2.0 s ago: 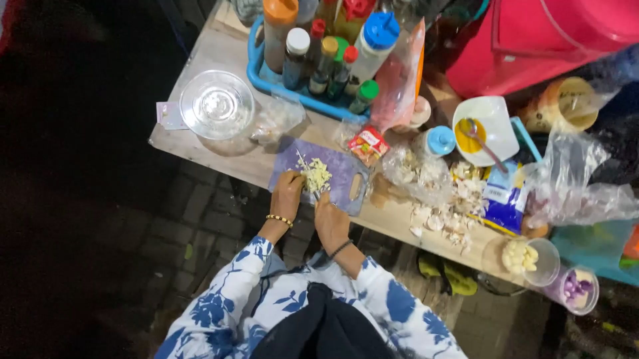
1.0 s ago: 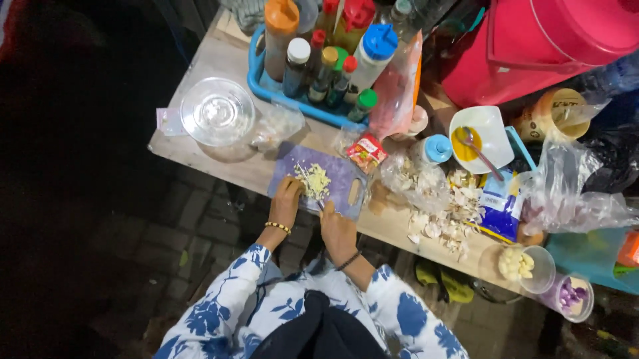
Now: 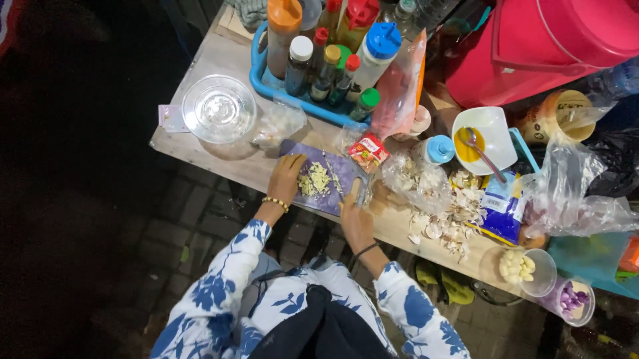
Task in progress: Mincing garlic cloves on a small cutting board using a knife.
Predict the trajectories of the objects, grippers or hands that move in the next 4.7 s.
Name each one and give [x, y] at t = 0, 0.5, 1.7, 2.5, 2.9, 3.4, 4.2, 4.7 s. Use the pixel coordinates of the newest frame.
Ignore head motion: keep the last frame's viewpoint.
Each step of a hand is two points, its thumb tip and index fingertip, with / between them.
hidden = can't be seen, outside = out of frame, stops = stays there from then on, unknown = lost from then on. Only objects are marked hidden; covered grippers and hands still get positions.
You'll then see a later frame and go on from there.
small kitchen knife: [337, 186] [319, 191] [316, 189] [320, 187] [325, 189] [334, 194] stops
left hand: [294, 172]/[304, 158] [297, 185]/[308, 174] [299, 180]/[305, 174] [280, 185]/[287, 178] [284, 191]/[289, 183] [299, 175]/[305, 165] [307, 184]/[310, 178] [308, 183]/[310, 178]
right hand: [338, 201]/[349, 199] [323, 209]/[330, 208] [317, 205]/[325, 207] [325, 201]/[333, 201] [328, 204]/[338, 203] [329, 207]/[341, 212] stops

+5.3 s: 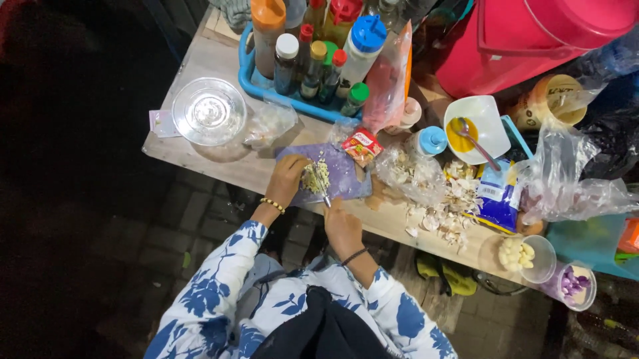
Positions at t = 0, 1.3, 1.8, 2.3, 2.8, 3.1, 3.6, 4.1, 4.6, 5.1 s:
small kitchen knife: [323, 191] [312, 184] [313, 184] [311, 187] [310, 185] [309, 186] [314, 182] [316, 179] [312, 187] [310, 188]
left hand: [301, 166]/[309, 163] [303, 185]/[305, 178] [301, 181]/[305, 177] [301, 180]/[304, 178] [302, 178]/[305, 177] [301, 180]/[305, 179] [305, 185]/[307, 176] [304, 182]/[305, 176] stops
right hand: [326, 209]/[335, 212] [315, 200]/[322, 204] [313, 199]/[322, 199] [312, 199]/[320, 203] [313, 200]/[319, 202] [311, 199]/[318, 201] [318, 197]/[325, 198] [319, 195]/[328, 197] [315, 201]/[322, 204] [312, 199]/[319, 202]

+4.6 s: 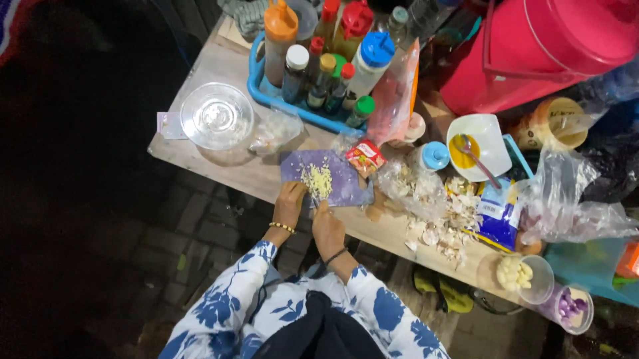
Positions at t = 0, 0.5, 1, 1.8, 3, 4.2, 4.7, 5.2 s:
small kitchen knife: [313, 194] [311, 195] [311, 194] [329, 181] [333, 175] [340, 176] stops
left hand: [304, 190]/[306, 190] [302, 187]/[305, 188] [298, 187]/[301, 189] [239, 211]/[241, 193] [297, 207]/[296, 164] [326, 212]/[320, 164] [329, 218]/[326, 170] [326, 218]/[326, 170]
right hand: [315, 208]/[322, 212] [312, 206]/[319, 209] [311, 206]/[319, 210] [329, 202]/[342, 198] [336, 197]/[342, 203] [344, 198]/[351, 205] stops

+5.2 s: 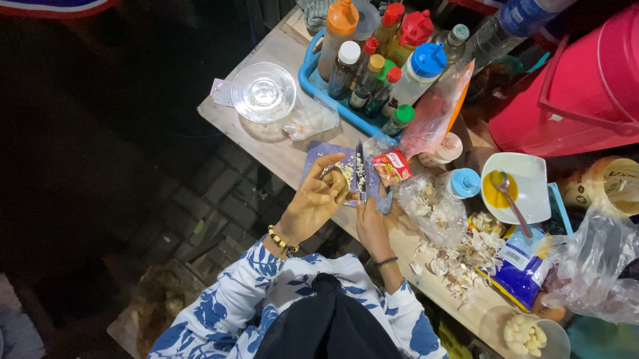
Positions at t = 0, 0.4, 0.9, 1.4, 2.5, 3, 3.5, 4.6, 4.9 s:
small kitchen knife: [360, 179] [362, 180] [360, 179] [359, 178] [358, 178] [359, 176] [354, 192] [341, 187] [344, 184]
left hand: [330, 199]/[343, 154] [337, 189]/[368, 174] [337, 187]/[367, 178] [336, 187]/[363, 175] [351, 188]/[347, 145] [318, 160]/[353, 143] [319, 186]/[321, 166] [311, 210]/[315, 181] [309, 211]/[315, 181]
right hand: [360, 201]/[364, 210] [359, 201]/[363, 209] [357, 201]/[362, 209] [356, 200]/[361, 207] [353, 201]/[359, 208] [357, 200]/[361, 199] [353, 205]/[358, 210] [338, 204]/[346, 206] [341, 200]/[352, 201]

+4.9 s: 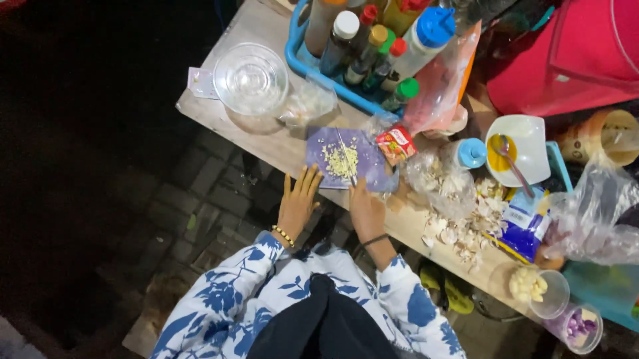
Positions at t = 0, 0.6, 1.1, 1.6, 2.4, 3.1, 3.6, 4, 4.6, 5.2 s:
small kitchen knife: [349, 168] [340, 170] [340, 170] [336, 165] [334, 159] [331, 143] stops
left hand: [317, 200]/[321, 170] [316, 201]/[320, 170] [312, 199]/[321, 171] [311, 200]/[320, 169] [299, 156]/[320, 130] [322, 166]/[342, 135] [337, 190]/[347, 139] [335, 188]/[349, 140] [340, 195]/[350, 142] [323, 204]/[349, 142]
right hand: [349, 184]/[360, 184] [339, 185]/[348, 182] [339, 186]/[350, 180] [337, 182]/[347, 176] [337, 181]/[343, 183] [342, 189]/[341, 194] [339, 191]/[339, 196] stops

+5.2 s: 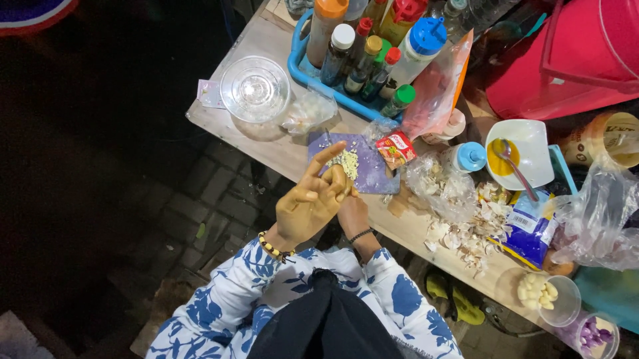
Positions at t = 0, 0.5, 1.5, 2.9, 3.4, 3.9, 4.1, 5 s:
small kitchen knife: [330, 148] [339, 172] [345, 175] [351, 174] [349, 174] [352, 176] [352, 175] [350, 171]
left hand: [316, 200]/[342, 142] [317, 190]/[319, 168] [321, 195]/[320, 169] [330, 210]/[321, 169] [329, 210]/[322, 170] [330, 209]/[320, 170] stops
right hand: [338, 197]/[341, 201] [341, 190]/[352, 187] [345, 191]/[355, 193] [352, 189]/[362, 187] [350, 189]/[360, 189] [355, 191]/[365, 193] stops

